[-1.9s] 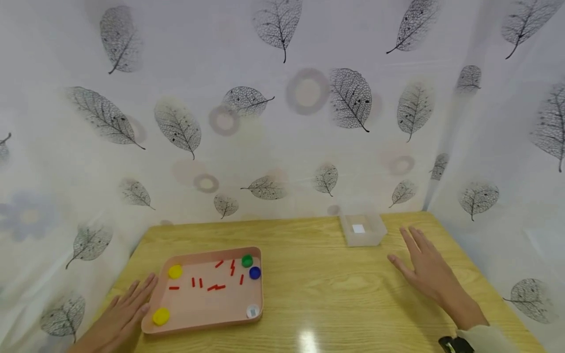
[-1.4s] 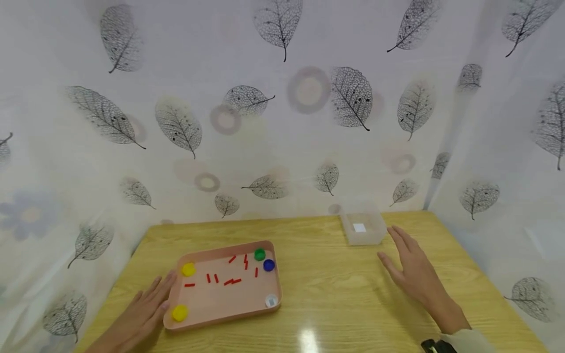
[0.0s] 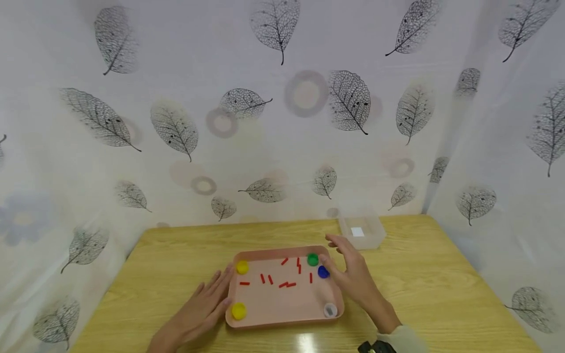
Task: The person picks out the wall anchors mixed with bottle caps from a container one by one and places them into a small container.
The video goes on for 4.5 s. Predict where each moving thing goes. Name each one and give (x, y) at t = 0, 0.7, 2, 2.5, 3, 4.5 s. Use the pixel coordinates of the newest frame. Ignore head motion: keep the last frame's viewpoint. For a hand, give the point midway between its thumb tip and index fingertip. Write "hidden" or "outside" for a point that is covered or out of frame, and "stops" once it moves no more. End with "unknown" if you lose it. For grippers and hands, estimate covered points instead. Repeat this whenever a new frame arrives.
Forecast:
red wall anchor: (291, 284) (291, 284) (291, 284) (294, 285) (292, 289) (355, 220)
right hand: (322, 246) (305, 259) (297, 284) (296, 288) (296, 291) (359, 224)

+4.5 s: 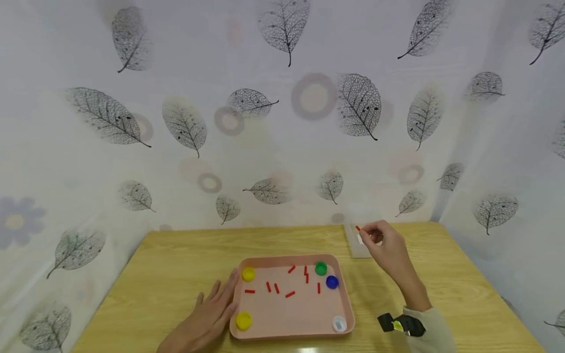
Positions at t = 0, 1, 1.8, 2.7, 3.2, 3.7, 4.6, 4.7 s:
right hand: (363, 233) (373, 234) (371, 237) (373, 235) (366, 235) (344, 241) (304, 262) (298, 265)

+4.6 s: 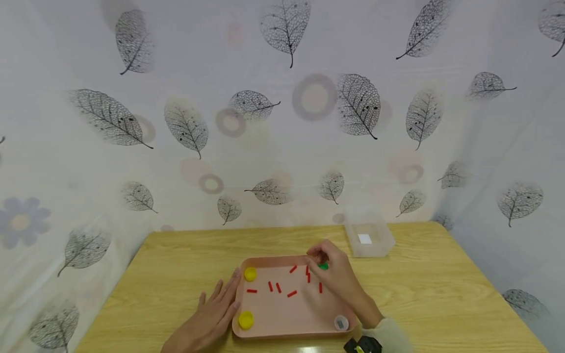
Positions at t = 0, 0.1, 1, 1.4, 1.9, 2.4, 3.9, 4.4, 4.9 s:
red wall anchor: (252, 291) (252, 291) (252, 291) (252, 291) (250, 288) (246, 291) (276, 267) (293, 252) (311, 243)
right hand: (307, 259) (301, 262) (261, 280) (252, 286) (249, 291) (248, 291) (279, 271) (298, 257) (316, 249)

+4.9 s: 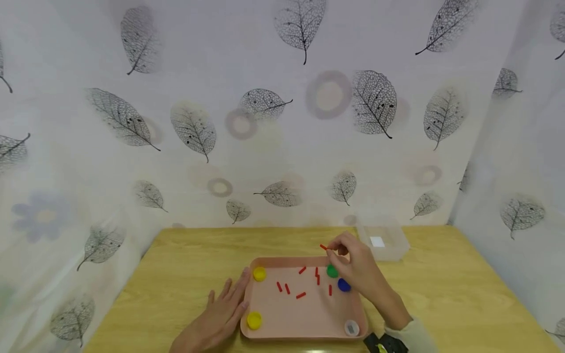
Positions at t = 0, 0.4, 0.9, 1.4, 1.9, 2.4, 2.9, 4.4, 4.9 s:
red wall anchor: (324, 247) (348, 238) (371, 232) (381, 231) (381, 234) hidden hidden hidden hidden
right hand: (328, 253) (352, 243) (377, 237) (386, 237) (386, 239) (386, 239) (385, 238) (330, 268) (319, 275)

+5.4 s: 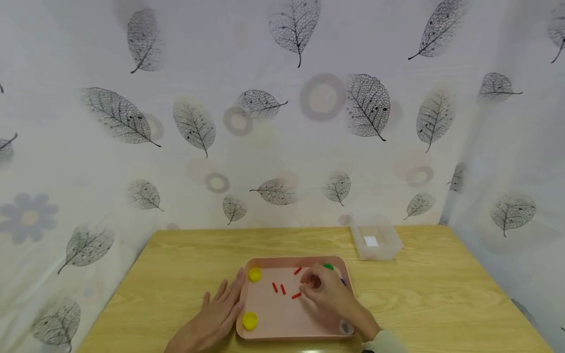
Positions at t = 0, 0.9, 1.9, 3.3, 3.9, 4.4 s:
red wall anchor: (297, 295) (296, 297) (296, 297) (328, 250) (353, 236) (373, 231)
right hand: (302, 287) (295, 299) (297, 299) (330, 254) (356, 241) (377, 236)

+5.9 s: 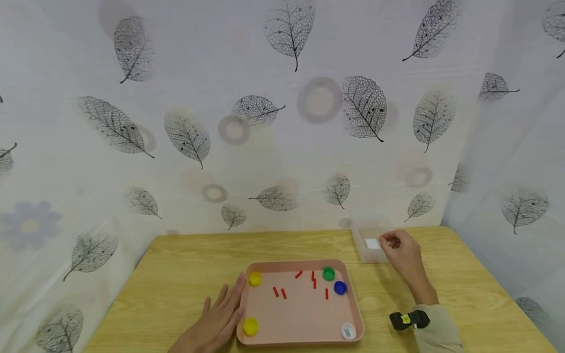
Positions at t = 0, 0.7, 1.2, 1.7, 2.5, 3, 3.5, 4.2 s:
right hand: (382, 240) (382, 237) (362, 239) (338, 247) (302, 270) (289, 286) (284, 296) (283, 298)

